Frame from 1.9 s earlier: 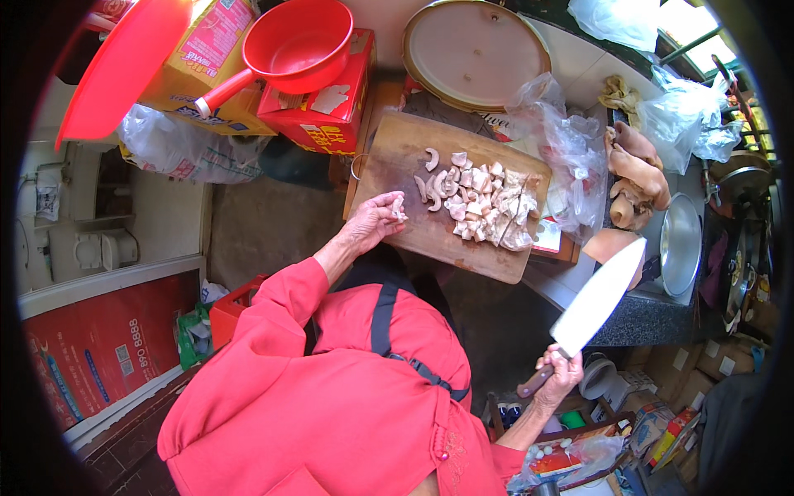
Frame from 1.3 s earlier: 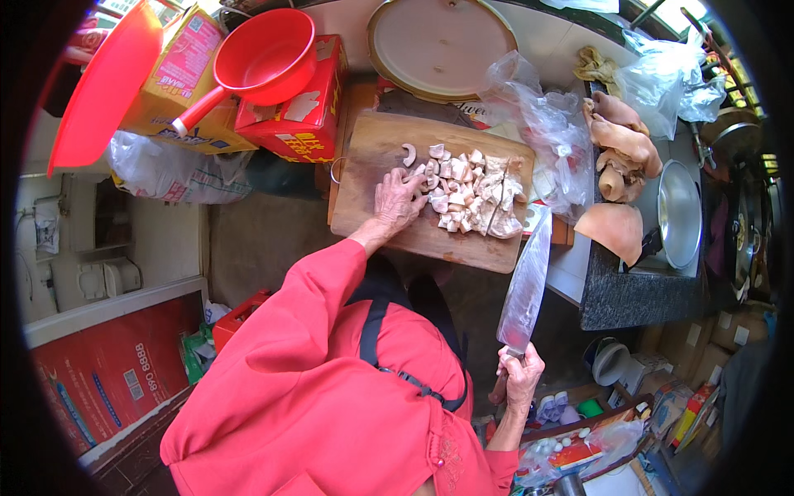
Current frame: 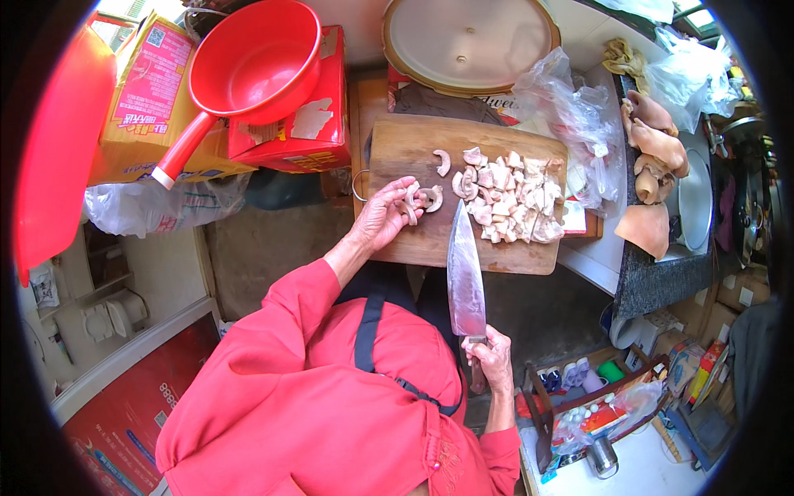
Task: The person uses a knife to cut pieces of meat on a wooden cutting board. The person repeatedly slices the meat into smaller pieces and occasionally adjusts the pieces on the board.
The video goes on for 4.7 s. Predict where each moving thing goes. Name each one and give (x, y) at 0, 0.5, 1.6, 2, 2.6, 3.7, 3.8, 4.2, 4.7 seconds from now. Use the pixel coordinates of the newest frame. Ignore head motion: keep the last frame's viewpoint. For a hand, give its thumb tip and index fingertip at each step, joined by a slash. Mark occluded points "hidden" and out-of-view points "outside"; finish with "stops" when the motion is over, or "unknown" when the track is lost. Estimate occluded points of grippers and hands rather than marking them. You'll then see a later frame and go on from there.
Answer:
large kitchen knife: (466, 283) (461, 282) (484, 297) (590, 341) (594, 363) (651, 319) (637, 309) (563, 288) (498, 276)
small pale meat scrap: (411, 202) (408, 200) (421, 202) (649, 256) hidden hidden hidden hidden hidden
left hand: (404, 190)/(413, 178) (411, 199)/(411, 188) (421, 195)/(423, 183) (651, 243)/(658, 236) (685, 189)/(685, 182) (508, 281)/(511, 274) (461, 271)/(462, 264) (427, 222)/(420, 209) (431, 211)/(432, 202)
right hand: (472, 346)/(467, 340) (469, 344)/(463, 340) (487, 365)/(484, 357) (563, 398)/(559, 392) (570, 407)/(568, 400) (622, 369)/(620, 361) (607, 360)/(605, 353) (541, 338)/(536, 342) (493, 329)/(490, 329)

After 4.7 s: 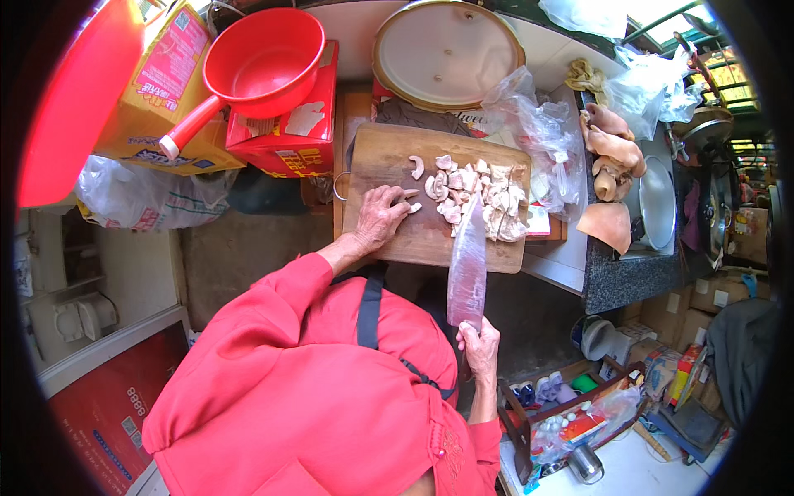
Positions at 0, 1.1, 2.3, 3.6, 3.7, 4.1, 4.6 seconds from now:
large kitchen knife: (468, 273) (451, 270) (459, 262) (441, 266) (439, 269) (436, 269) (445, 273)
right hand: (465, 324)/(461, 324) (472, 306)/(470, 313) (489, 289)/(493, 299) (463, 296)/(463, 303) (460, 298)/(459, 305) (454, 301)/(454, 309) (460, 310)/(458, 319)

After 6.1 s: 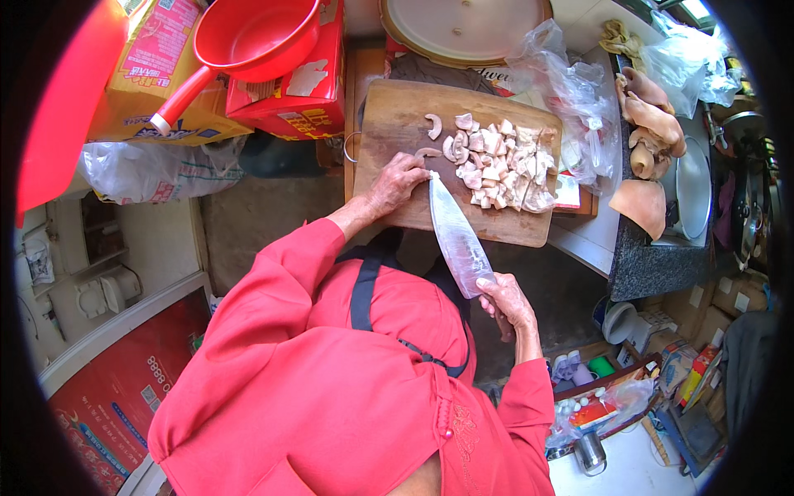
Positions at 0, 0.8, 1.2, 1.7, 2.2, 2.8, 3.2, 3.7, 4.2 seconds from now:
large kitchen knife: (460, 243) (451, 248) (451, 246) (448, 242) (448, 233) (532, 265) (653, 298) (664, 281) (673, 294)
right hand: (480, 282)/(480, 292) (468, 284)/(468, 292) (466, 284)/(466, 292) (462, 280)/(461, 288) (461, 273)/(460, 282) (518, 313)/(516, 320) (625, 339)/(618, 340) (648, 321)/(647, 324) (647, 333)/(646, 336)

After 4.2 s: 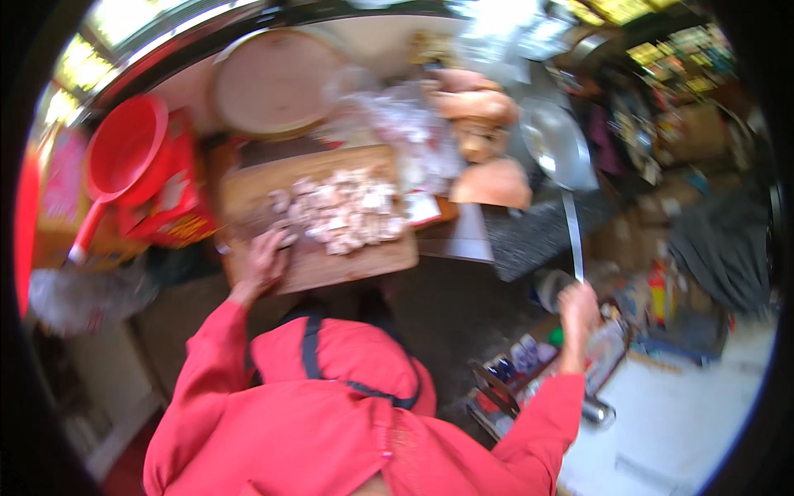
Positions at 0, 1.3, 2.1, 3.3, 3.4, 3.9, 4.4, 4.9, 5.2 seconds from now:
large kitchen knife: (574, 243) (343, 284) (338, 286) (339, 292) (337, 290) (327, 290) stops
right hand: (565, 289)/(567, 292) (372, 315)/(375, 323) (368, 313)/(371, 319) (366, 325)/(369, 332) (363, 327)/(362, 333) (355, 324)/(355, 332) (353, 326)/(354, 336) (351, 322)/(354, 333) (348, 324)/(348, 335)

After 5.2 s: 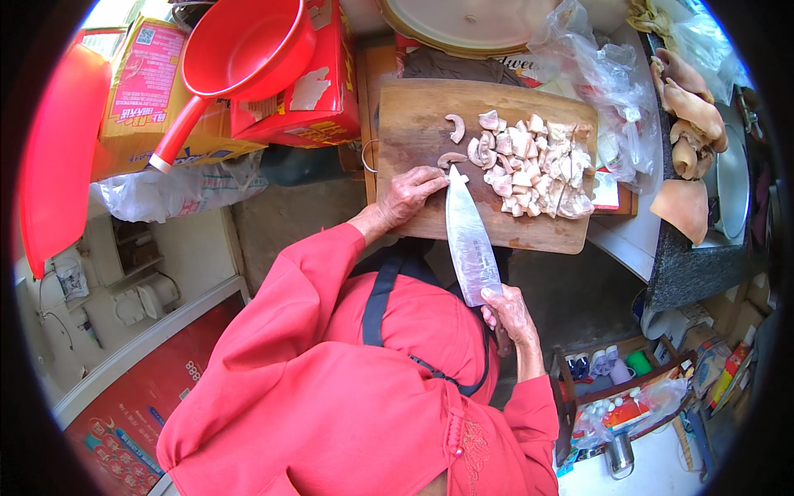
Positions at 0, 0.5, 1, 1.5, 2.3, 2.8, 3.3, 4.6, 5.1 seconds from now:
large kitchen knife: (470, 243) (463, 240) (464, 245) (463, 243) (464, 248) (656, 326) (706, 290) (715, 301) (719, 306)
curved pale meat strip: (455, 180) (454, 179) (452, 180) (454, 181) (447, 180) (440, 173) (441, 172) (435, 171) (454, 170)
left hand: (432, 186)/(445, 181) (434, 189)/(446, 179) (434, 187)/(447, 178) (436, 187)/(449, 174) (432, 185)/(439, 175) (424, 173)/(433, 164) (424, 171)/(433, 161) (416, 172)/(424, 161) (438, 181)/(439, 175)
right hand: (486, 290)/(481, 300) (476, 287)/(470, 296) (481, 290)/(475, 301) (477, 289)/(475, 297) (474, 298)/(480, 304) (625, 361)/(620, 362) (693, 327)/(688, 329) (708, 341)/(708, 343) (700, 347)/(693, 357)

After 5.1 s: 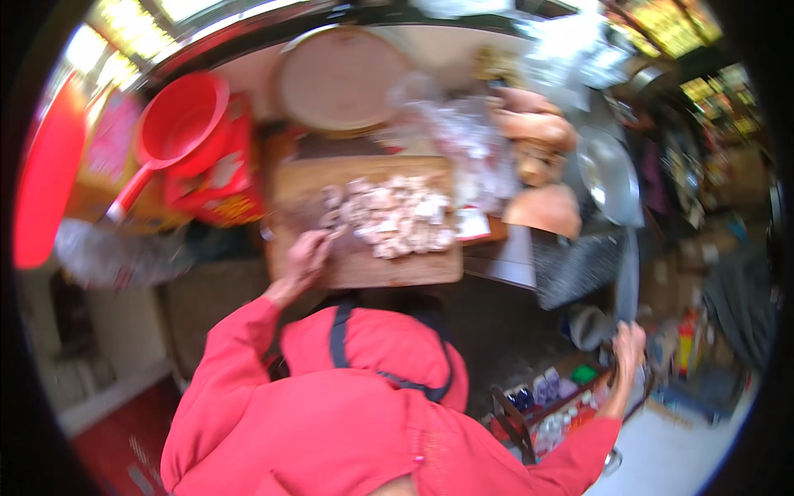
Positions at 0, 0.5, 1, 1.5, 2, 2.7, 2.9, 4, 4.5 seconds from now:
large kitchen knife: (628, 280) (552, 285) (501, 277) (475, 284) (463, 288) (464, 297) (463, 297) (417, 284) (388, 291)
curved darker meat strip: (331, 216) (331, 216) (331, 216) (331, 216) (331, 216) (337, 224) (336, 233) (341, 239) (341, 248)
left hand: (325, 242)/(326, 237) (319, 247)/(331, 251) (321, 248)/(330, 250) (315, 257)/(318, 246) (320, 254)/(317, 242) (330, 228)/(334, 215) (314, 248)/(326, 239) (341, 253)/(342, 239) (335, 260)/(342, 249)
right hand: (622, 322)/(619, 333) (547, 334)/(541, 339) (504, 328)/(500, 336) (483, 336)/(480, 345) (471, 337)/(469, 347) (470, 349)/(466, 357) (469, 348)/(466, 355) (435, 333)/(434, 340) (410, 330)/(409, 340)

